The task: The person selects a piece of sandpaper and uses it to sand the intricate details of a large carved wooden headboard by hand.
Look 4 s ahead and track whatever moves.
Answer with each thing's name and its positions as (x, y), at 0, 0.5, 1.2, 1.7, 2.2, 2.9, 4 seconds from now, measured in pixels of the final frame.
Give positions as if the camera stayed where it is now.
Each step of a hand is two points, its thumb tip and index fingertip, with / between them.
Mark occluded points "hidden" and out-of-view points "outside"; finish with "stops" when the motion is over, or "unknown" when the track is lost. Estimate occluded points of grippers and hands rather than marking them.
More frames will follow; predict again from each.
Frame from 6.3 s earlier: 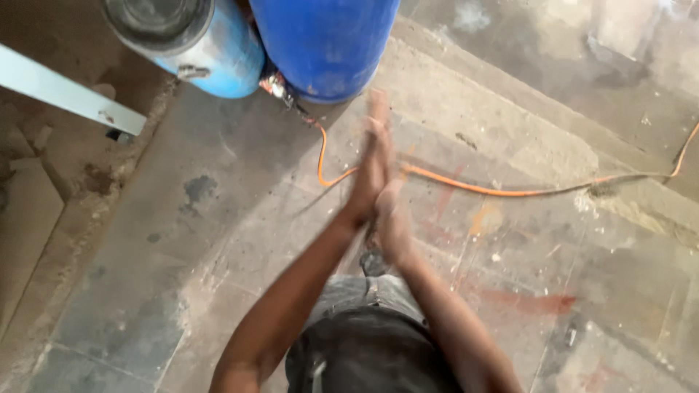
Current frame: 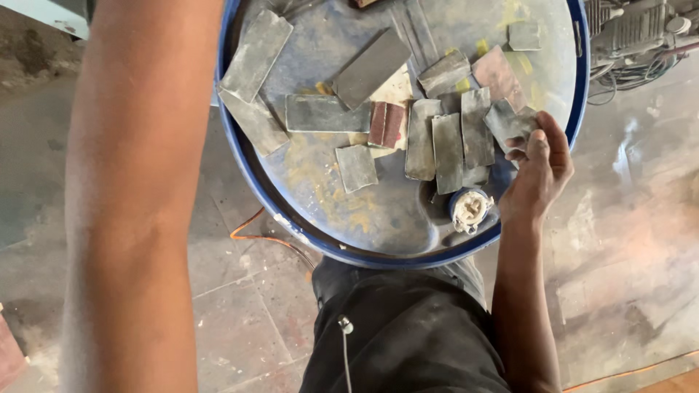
folded dark grey sandpaper piece: (475, 176) (475, 176) (475, 176) (475, 176) (513, 162) (515, 157) (490, 244)
small grey sandpaper square: (523, 122) (541, 99) (522, 70) (522, 70) (522, 70) (522, 70) hidden
long grey-green sandpaper strip: (503, 128) (503, 128) (482, 109) (513, 116) stops
right hand: (536, 134)/(539, 116) (552, 101)/(545, 107) (510, 137)/(500, 124) (461, 177)/(469, 160) (479, 161)/(497, 149) (515, 154)/(503, 131) (476, 263)/(486, 216)

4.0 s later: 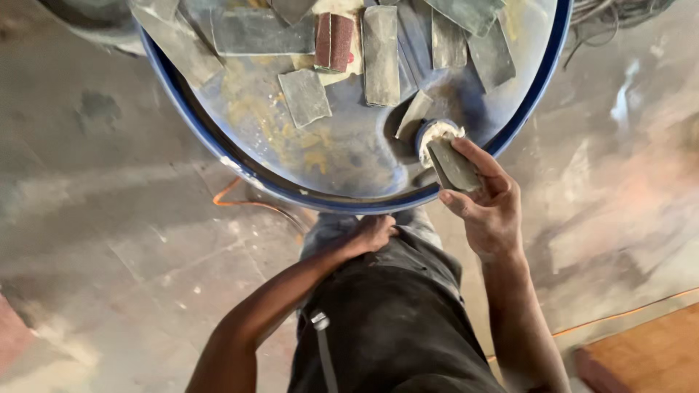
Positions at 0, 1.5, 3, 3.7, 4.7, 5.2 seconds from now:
folded dark grey sandpaper piece: (453, 166) outside outside outside outside outside
left hand: (400, 232)/(392, 228) outside outside outside outside outside
right hand: (444, 194)/(457, 144) outside outside outside outside outside

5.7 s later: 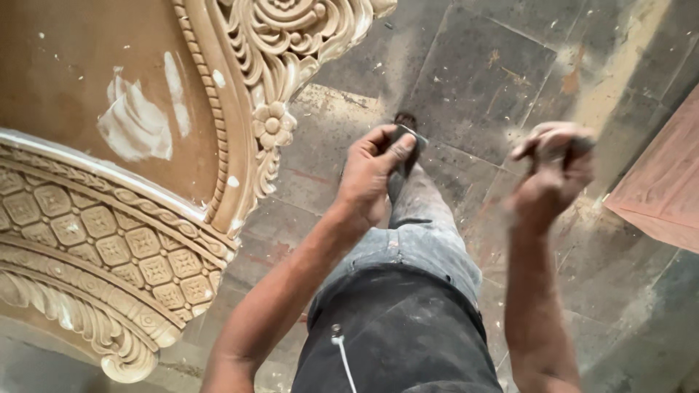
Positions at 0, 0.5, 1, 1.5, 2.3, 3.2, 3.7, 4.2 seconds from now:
folded dark grey sandpaper piece: (406, 142) (484, 30) outside outside outside outside outside outside
torn dark grey sandpaper half: (580, 145) outside outside outside outside hidden hidden hidden
left hand: (412, 138)/(413, 134) (475, 29)/(468, 19) outside outside outside outside outside outside
right hand: (565, 125)/(550, 135) (575, 3)/(566, 6) outside outside outside outside outside outside

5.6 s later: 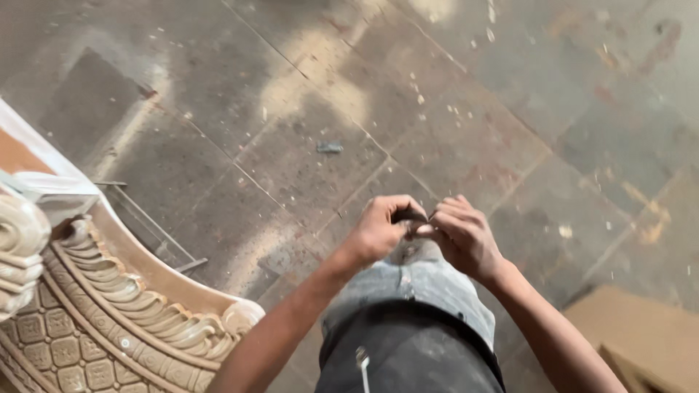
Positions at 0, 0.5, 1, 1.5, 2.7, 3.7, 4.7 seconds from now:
folded dark grey sandpaper piece: (413, 221) (334, 142) outside outside outside outside outside
tiny sandpaper scrap: hidden hidden outside outside (675, 9) stops
left hand: (424, 223)/(425, 222) (354, 150)/(348, 140) outside outside outside outside outside
right hand: (420, 231)/(436, 232) (349, 141)/(358, 135) outside outside outside outside outside

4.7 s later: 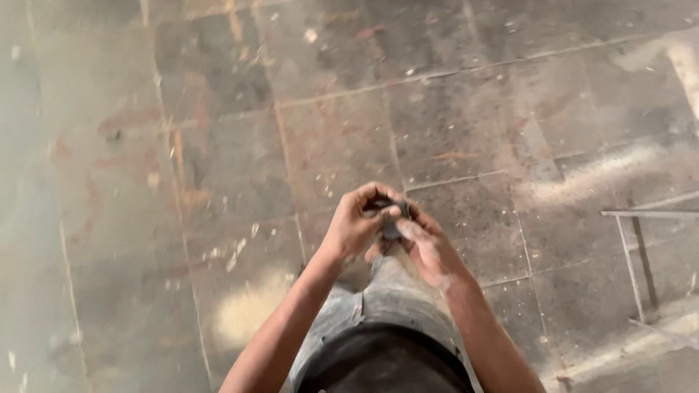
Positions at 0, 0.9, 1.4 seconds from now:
folded dark grey sandpaper piece: (392, 216) (600, 102) outside
left hand: (400, 209)/(399, 200) (610, 95)/(611, 88) outside
right hand: (405, 224)/(392, 206) (593, 113)/(588, 113) outside

